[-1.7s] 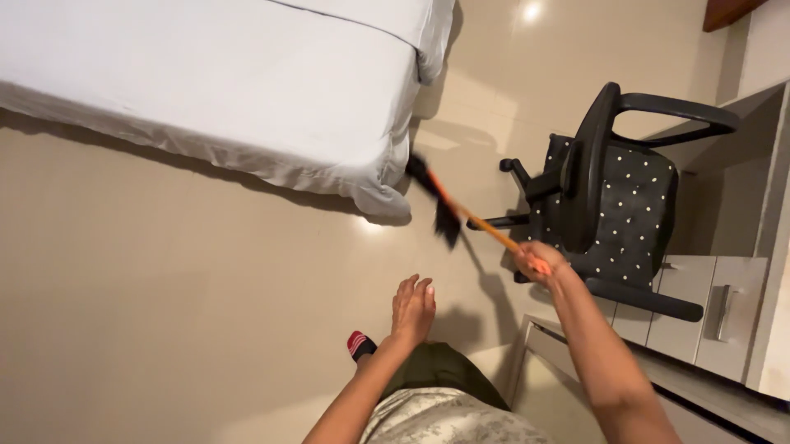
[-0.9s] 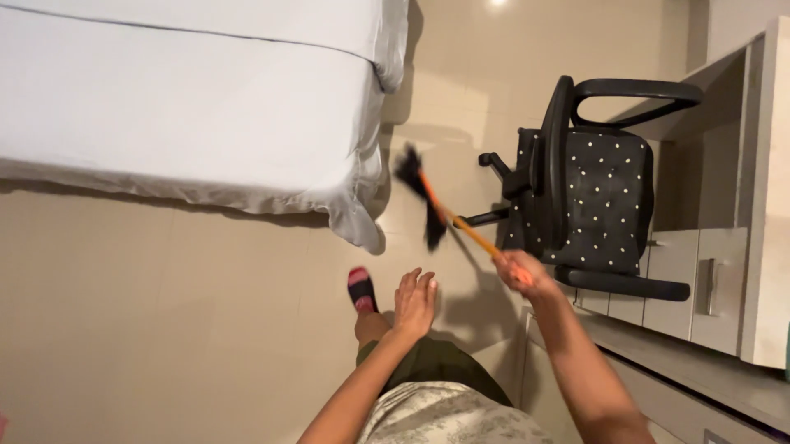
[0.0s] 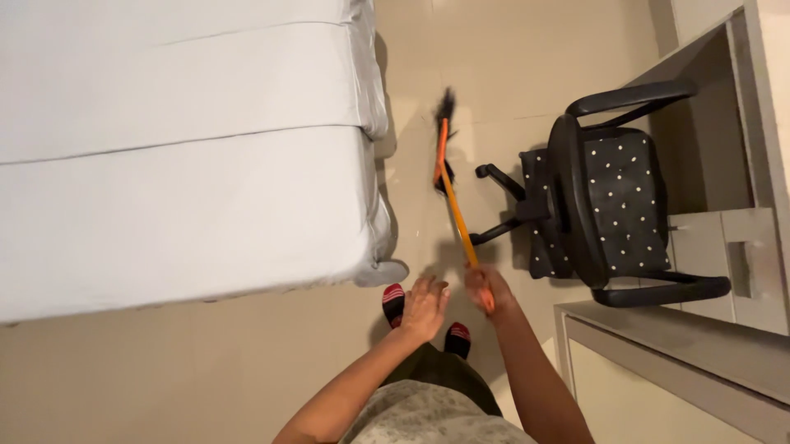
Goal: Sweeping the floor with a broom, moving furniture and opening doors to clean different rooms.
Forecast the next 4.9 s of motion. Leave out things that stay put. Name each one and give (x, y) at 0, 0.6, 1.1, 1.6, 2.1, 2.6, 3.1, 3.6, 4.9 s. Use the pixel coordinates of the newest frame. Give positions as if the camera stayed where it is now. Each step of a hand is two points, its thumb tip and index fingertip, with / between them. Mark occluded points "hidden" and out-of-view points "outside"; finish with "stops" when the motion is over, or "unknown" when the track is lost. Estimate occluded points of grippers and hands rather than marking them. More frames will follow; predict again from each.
orange broom with black bristles: (456, 212) (442, 227) (460, 309) (439, 223) (493, 360) (518, 374) (553, 382) (606, 386) (628, 377)
black office chair with polka-dot cushion: (599, 201) (599, 201) (599, 201) (599, 201) (599, 201) (609, 203) (596, 200) (551, 207) (467, 225)
left hand: (446, 292)/(443, 282) (437, 272)/(435, 264) (455, 279)/(453, 268) (473, 273)/(473, 260) (525, 294)/(523, 274) (624, 273)/(577, 243) (567, 244)/(537, 225) (495, 232)/(474, 223) (505, 328)/(482, 317)
right hand: (475, 266)/(469, 265) (458, 253)/(451, 255) (472, 385)/(462, 375) (466, 299)/(460, 306) (492, 394)/(487, 396) outside/(511, 433) outside/(552, 431) (623, 430)/(606, 418) outside/(638, 433)

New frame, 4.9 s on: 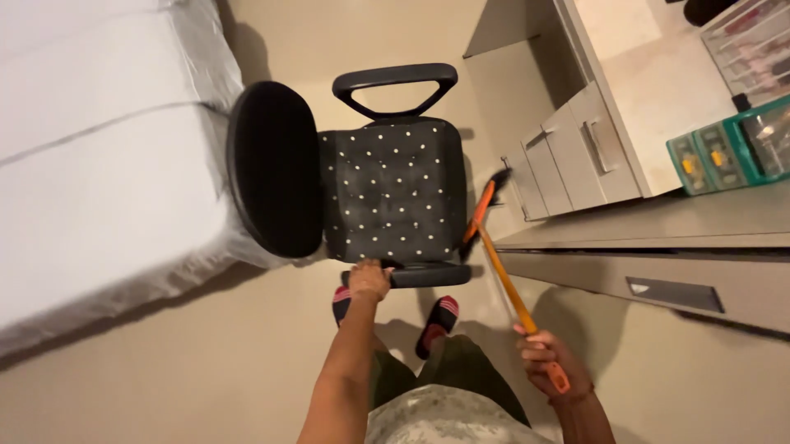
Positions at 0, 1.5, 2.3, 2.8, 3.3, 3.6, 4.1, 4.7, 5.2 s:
orange broom with black bristles: (504, 279) (409, 174) (448, 137) (449, 68) (434, 65) (481, 47) (531, 54) (427, 25) (449, 45)
black office chair with polka-dot cushion: (364, 187) (299, 318) (294, 273) stops
left hand: (393, 269)/(374, 265) (396, 252)/(388, 245) (398, 169)/(396, 162) (396, 124)/(399, 116) (419, 86)/(418, 83) (458, 69)/(455, 71) (476, 65)/(474, 68) (424, 32)/(421, 37) (413, 19)/(410, 24)
right hand: (537, 340)/(521, 330) (425, 184)/(421, 185) (432, 155)/(438, 154) (487, 111)/(476, 112) (435, 100)/(441, 99) (507, 88)/(500, 85) (513, 85)/(517, 82) (452, 63)/(451, 65) (458, 64)/(466, 67)

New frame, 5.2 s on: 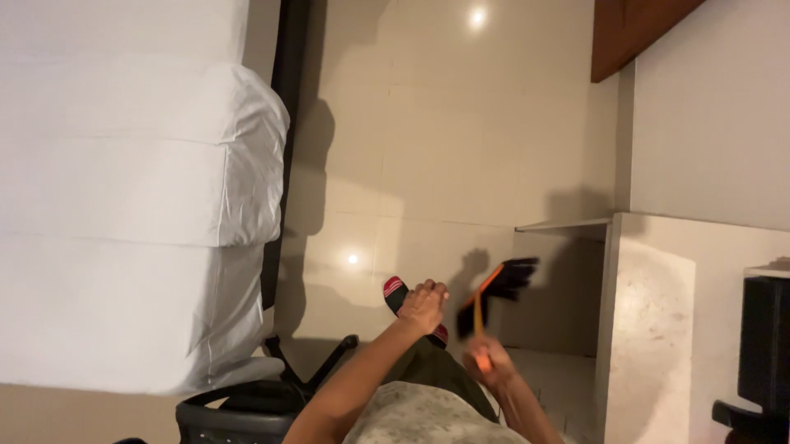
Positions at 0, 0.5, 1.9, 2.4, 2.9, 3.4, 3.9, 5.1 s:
orange broom with black bristles: (479, 311) (481, 200) (405, 257) (506, 98) (378, 263) (431, 153) (371, 197) (342, 77)
left hand: (446, 296)/(443, 291) (427, 262)/(426, 260) (458, 228)/(442, 218) (452, 212)/(446, 212) (420, 214)/(413, 213) (399, 224)/(399, 213) (388, 196)/(384, 187) (375, 94)/(371, 82)
right hand: (476, 338)/(482, 348) (494, 254)/(487, 251) (477, 226)/(484, 228) (538, 149)/(531, 153) (454, 244)/(453, 250) (493, 137)/(482, 148) (454, 202)/(449, 211) (406, 90)/(403, 93)

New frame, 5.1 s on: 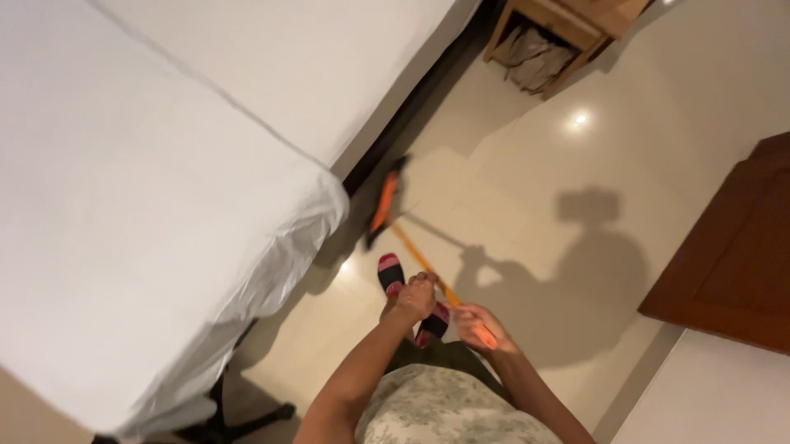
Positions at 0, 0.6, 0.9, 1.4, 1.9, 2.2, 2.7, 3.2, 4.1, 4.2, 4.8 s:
orange broom with black bristles: (413, 250) (521, 230) (472, 205) (496, 173) (494, 156) (490, 125) (597, 145) (598, 148) (534, 214) (557, 172) (619, 195)
left hand: (432, 296)/(436, 277) (413, 253)/(424, 240) (418, 242)/(428, 232) (390, 230)/(398, 224) (439, 199)/(448, 192) (482, 163)/(487, 154) (526, 147)/(534, 143) (557, 139)/(567, 138) (546, 136)/(558, 141) (542, 121)/(556, 127) (566, 162)/(585, 168)
right hand: (463, 305)/(458, 306) (556, 277)/(546, 273) (484, 268)/(479, 263) (535, 215)/(522, 213) (499, 224)/(494, 218) (531, 168)/(522, 166) (587, 208)/(580, 207) (614, 201)/(608, 200) (516, 213)/(511, 212) (533, 171)/(531, 173) (574, 226)/(571, 213)

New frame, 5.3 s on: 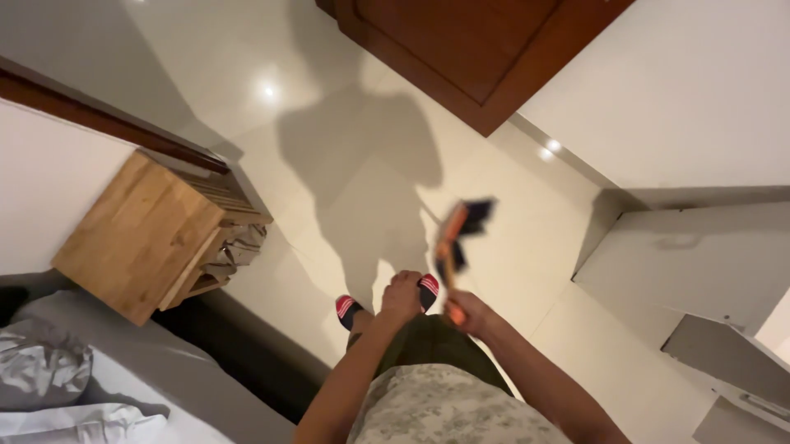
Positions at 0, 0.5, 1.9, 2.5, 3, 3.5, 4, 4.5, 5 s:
orange broom with black bristles: (449, 261) (490, 237) (606, 228) (571, 177) (588, 188) (521, 133) (494, 143) (485, 112) (418, 114)
brown wooden door with metal handle: (475, 47) (475, 47) (475, 47) outside outside outside (163, 32) (137, 62) (132, 42)
left hand: (419, 304)/(420, 274) (446, 263)/(448, 245) (665, 16)/outside outside (575, 42)/(583, 18) (573, 94)/(587, 83) (462, 70)/(439, 24) (364, 49)/(331, 22) (298, 43)/(270, 27)
right hand: (448, 294)/(452, 300) (531, 301)/(514, 294) (600, 247)/(601, 251) (603, 213)/(588, 211) (581, 196)/(584, 201) (560, 162)/(547, 163) (494, 188)/(499, 188) (520, 145)/(511, 144) (461, 133)/(465, 135)

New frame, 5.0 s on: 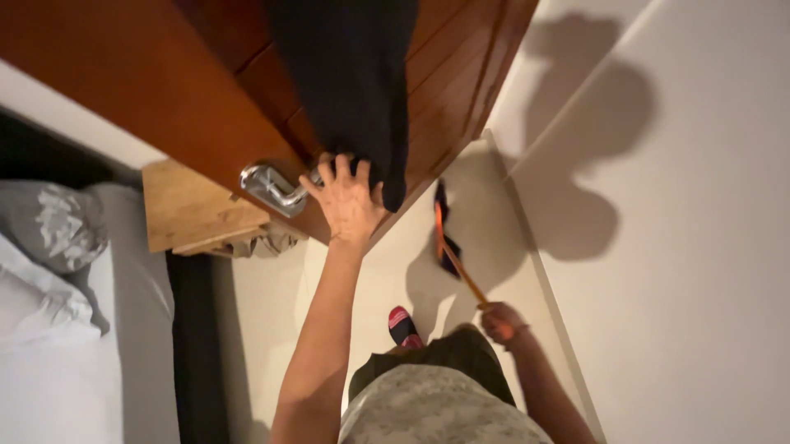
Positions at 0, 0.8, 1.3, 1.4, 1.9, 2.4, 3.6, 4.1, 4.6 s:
orange broom with black bristles: (459, 266) (478, 212) (506, 239) (520, 222) (451, 261) (417, 335) outside (450, 408) (427, 367)
brown wooden door with metal handle: (302, 86) (337, 104) (354, 91) (354, 87) (326, 98) (272, 106) (445, 269) (424, 260) (364, 232)
left hand: (378, 187)/(366, 167) (331, 186)/(314, 167) (328, 168)/(290, 152) (325, 167)/(288, 151) (213, 171)/(165, 184) (239, 146)/(211, 139) (465, 305)/(443, 273) (430, 289)/(403, 257) (358, 251)/(330, 222)
right hand: (481, 308)/(483, 313) (479, 248)/(483, 250) (557, 261)/(544, 267) (549, 245)/(543, 250) (470, 314)/(479, 317) (454, 387)/(459, 399) outside outside (430, 431)/(430, 439)

